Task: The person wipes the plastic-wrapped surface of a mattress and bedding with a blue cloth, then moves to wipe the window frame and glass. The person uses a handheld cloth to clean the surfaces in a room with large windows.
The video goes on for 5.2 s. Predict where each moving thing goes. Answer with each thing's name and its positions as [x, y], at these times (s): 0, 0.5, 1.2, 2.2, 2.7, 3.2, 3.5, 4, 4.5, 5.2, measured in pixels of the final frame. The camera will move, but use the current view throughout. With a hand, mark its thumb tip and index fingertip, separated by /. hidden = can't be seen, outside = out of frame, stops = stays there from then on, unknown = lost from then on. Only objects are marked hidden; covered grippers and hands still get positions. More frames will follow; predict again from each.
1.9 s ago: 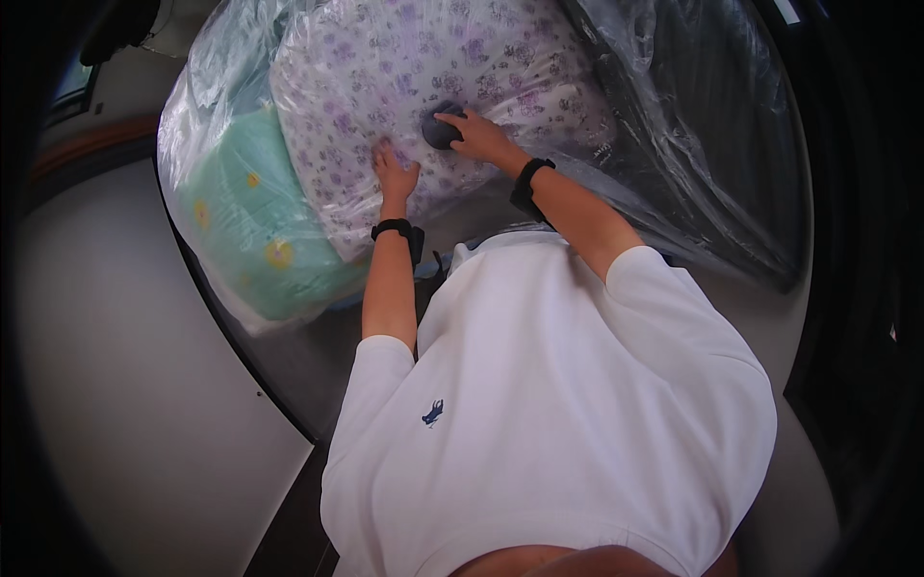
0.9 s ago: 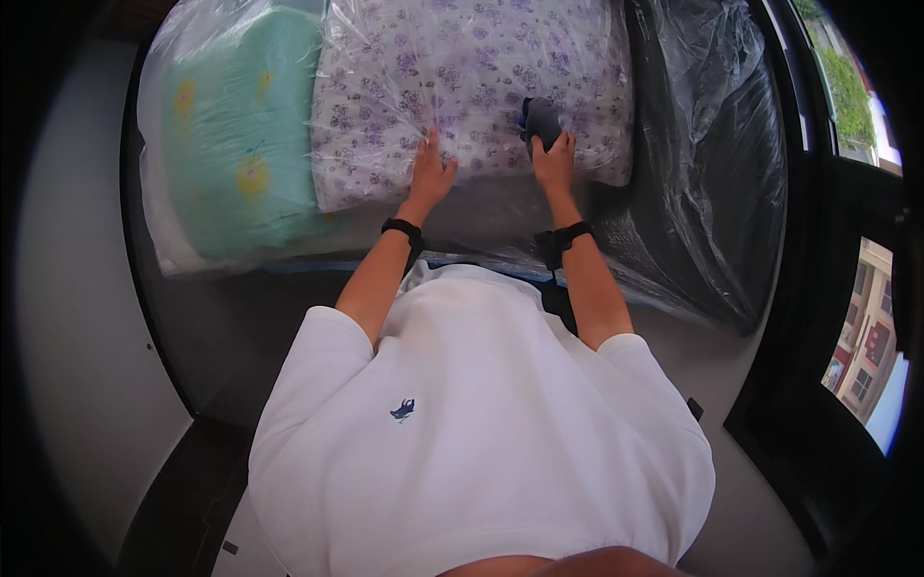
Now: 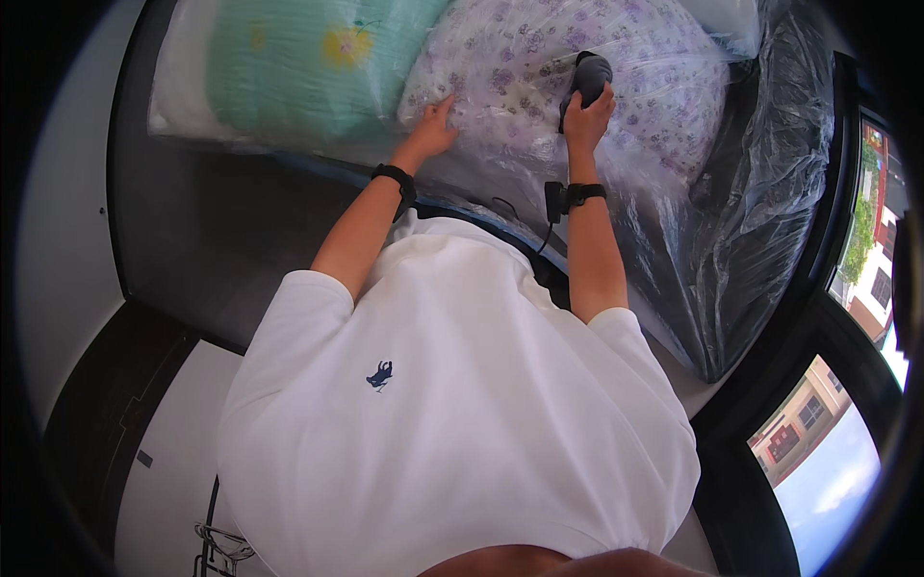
blue and gray cleaning cloth: [589, 79] [555, 77] [496, 113] [547, 80] [510, 147] [520, 144] [484, 144] [356, 92] [309, 104] [277, 122]
left hand: [454, 131]/[450, 95] [444, 135]/[444, 95] [438, 133]/[435, 95] [522, 86]/[530, 66] [485, 162]/[483, 141] [511, 161]/[496, 138] [474, 173]/[462, 159] [339, 126]/[324, 104] [300, 124]/[292, 109] [253, 141]/[258, 124]
right hand: [571, 92]/[595, 80] [560, 87]/[574, 63] [509, 125]/[504, 94] [564, 97]/[567, 73] [531, 164]/[530, 145] [523, 150]/[531, 135] [481, 150]/[496, 128] [344, 111]/[366, 78] [310, 118]/[322, 82] [278, 147]/[284, 120]

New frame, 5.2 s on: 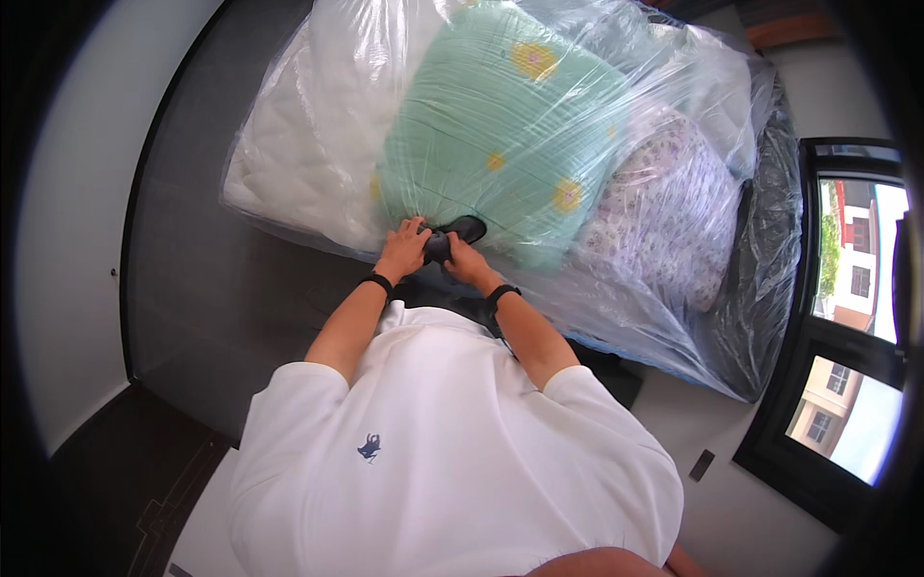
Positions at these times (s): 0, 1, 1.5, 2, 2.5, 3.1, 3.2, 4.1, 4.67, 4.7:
blue and gray cleaning cloth: [448, 238] [434, 168] [468, 152] [530, 114] [464, 151] [437, 152] [416, 136] [405, 165] [520, 73] [526, 81]
left hand: [419, 252]/[425, 235] [388, 227]/[386, 217] [416, 222]/[405, 178] [391, 215]/[396, 184] [448, 162]/[454, 100] [410, 177]/[408, 135] [406, 165]/[392, 123] [403, 191]/[393, 163] [475, 109]/[501, 77] [482, 112]/[512, 83]
right hand: [444, 264]/[449, 237] [438, 200]/[435, 172] [475, 162]/[472, 123] [532, 126]/[526, 105] [473, 164]/[468, 132] [514, 156]/[516, 166] [507, 163]/[509, 174] [477, 206]/[481, 209] [453, 211]/[466, 209] [449, 214]/[463, 211]

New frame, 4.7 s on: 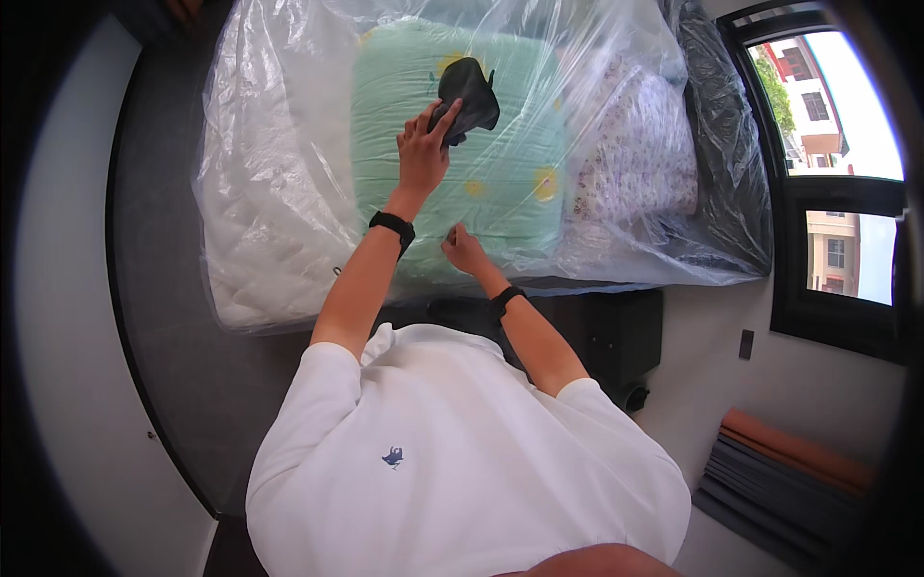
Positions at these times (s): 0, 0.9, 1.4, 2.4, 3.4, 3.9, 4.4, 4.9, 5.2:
blue and gray cleaning cloth: [468, 100] [393, 152] [402, 123] [368, 131] [405, 200] [414, 229] [521, 232] [477, 239] [458, 177]
left hand: [437, 146]/[457, 110] [412, 197]/[395, 167] [432, 220]/[423, 175] [426, 218]/[422, 177] [371, 280]/[388, 266] [380, 245]/[383, 240] [413, 235]/[411, 222] [462, 234]/[464, 202] [438, 188]/[432, 164]
right hand: [443, 244]/[452, 234] [392, 155]/[399, 151] [395, 129]/[393, 109] [373, 129]/[367, 111] [423, 213]/[411, 187] [435, 247]/[420, 226] [521, 247]/[522, 226] [467, 247]/[454, 230] [487, 179]/[478, 148]

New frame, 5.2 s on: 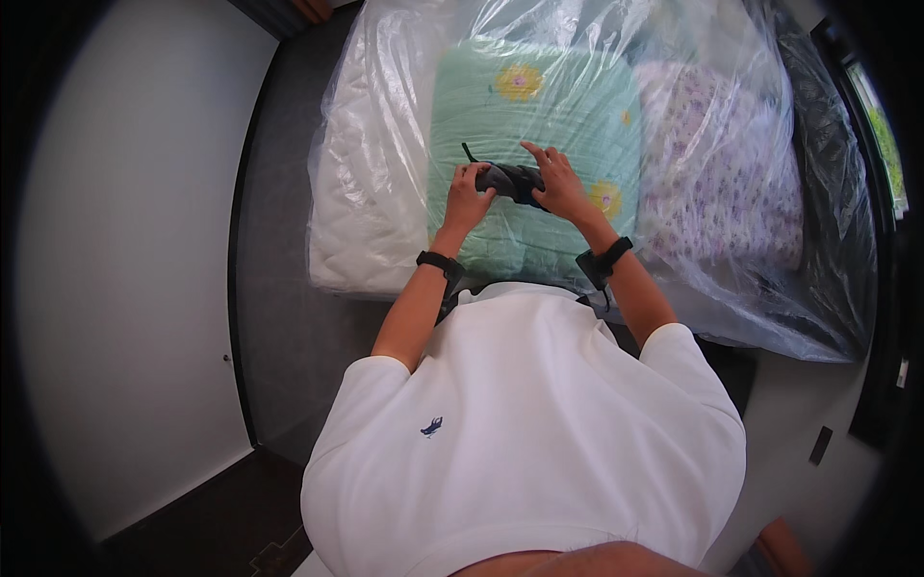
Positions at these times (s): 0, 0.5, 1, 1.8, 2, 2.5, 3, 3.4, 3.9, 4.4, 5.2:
blue and gray cleaning cloth: [508, 182] [503, 211] [498, 181] [521, 190] [548, 175] [505, 204] [482, 213] [487, 263] [465, 257] [472, 259] [479, 179]
left hand: [492, 191]/[487, 168] [482, 241]/[476, 213] [505, 211]/[484, 185] [468, 169]/[486, 168] [511, 172]/[513, 170] [484, 224]/[477, 216] [477, 227]/[471, 214] [472, 282]/[469, 271] [448, 252]/[448, 256] [464, 273]/[464, 279] [459, 189]/[460, 171]
right hand: [537, 187]/[525, 154] [534, 243]/[531, 228] [518, 206]/[523, 189] [596, 183]/[588, 185] [618, 150]/[617, 144] [535, 223]/[528, 194] [508, 182]/[494, 167] [517, 251]/[494, 240] [477, 251]/[459, 245] [484, 248]/[475, 238] [508, 181]/[503, 160]

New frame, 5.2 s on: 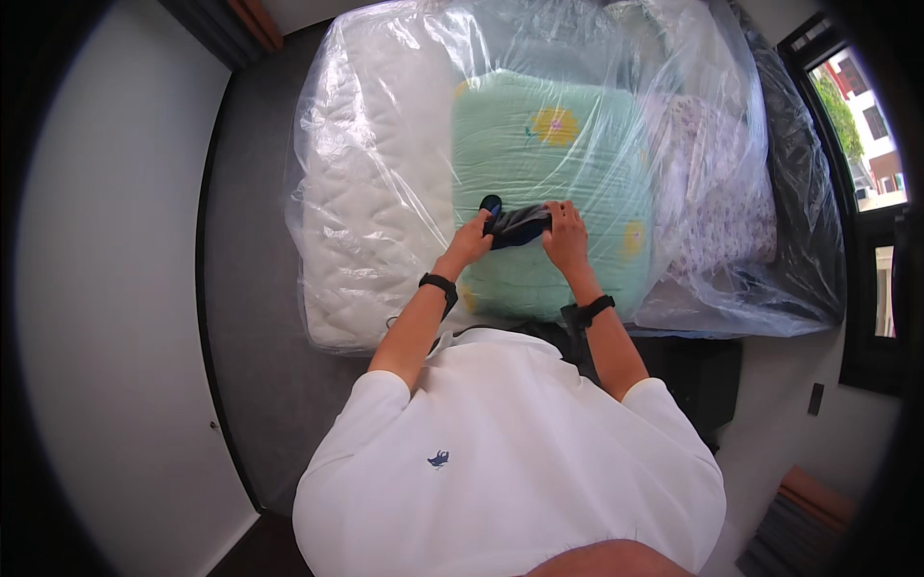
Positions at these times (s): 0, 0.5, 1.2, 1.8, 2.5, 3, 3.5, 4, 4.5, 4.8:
blue and gray cleaning cloth: [517, 225] [500, 294] [579, 303] [605, 244] [611, 240] [526, 255] [607, 274] [579, 259] [617, 282] [622, 290]
left hand: [491, 235]/[488, 215] [490, 286]/[498, 283] [558, 304]/[569, 286] [594, 251]/[587, 228] [605, 234]/[604, 216] [489, 240]/[488, 231] [603, 254]/[607, 245] [567, 252]/[564, 242] [601, 286]/[595, 268] [603, 285]/[600, 263]
right hand: [552, 227]/[547, 207] [534, 276]/[527, 256] [604, 329]/[604, 318] [621, 237]/[627, 217] [626, 237]/[632, 224] [573, 246]/[575, 223] [630, 298]/[635, 293] [596, 250]/[593, 234] [638, 281]/[634, 269] [662, 304]/[661, 297]

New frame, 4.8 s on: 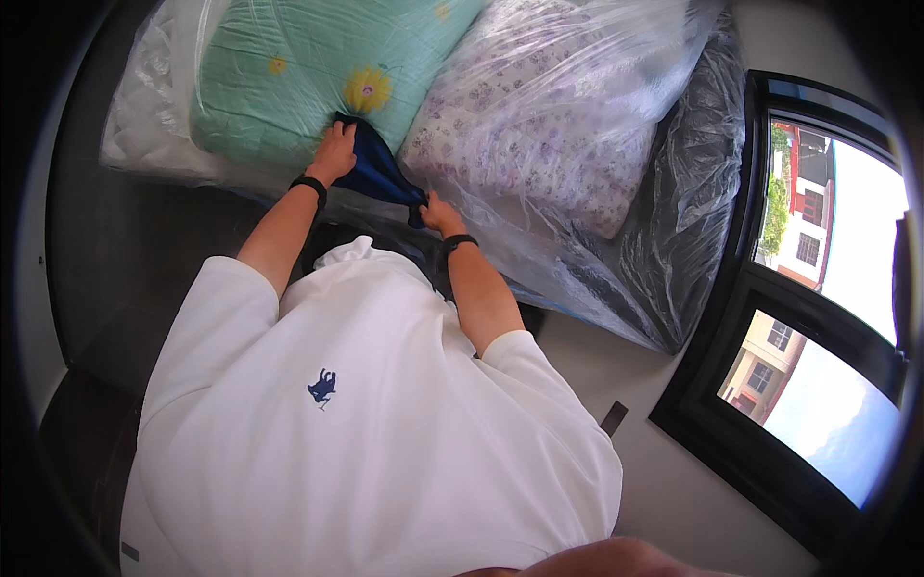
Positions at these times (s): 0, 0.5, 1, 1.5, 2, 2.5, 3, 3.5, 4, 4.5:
blue and gray cleaning cloth: [375, 169] [391, 160] [595, 109] [583, 144] [517, 138] [563, 163] [557, 138] [554, 152] [531, 162] [529, 167]
left hand: [348, 152]/[355, 127] [360, 150]/[366, 126] [571, 238]/[575, 206] [570, 236]/[565, 197] [778, 276]/[801, 301] [793, 299]/[820, 339] [770, 302]/[805, 350] [772, 326]/[811, 382] [626, 146]/[661, 104] [438, 162]/[449, 125]
right hand: [425, 208]/[431, 202] [449, 149]/[448, 146] [596, 117]/[618, 101] [592, 139]/[602, 133] [505, 156]/[514, 137] [554, 179]/[567, 162] [555, 159]/[558, 142] [556, 162]/[559, 149] [532, 169]/[535, 156] [536, 192]/[524, 168]

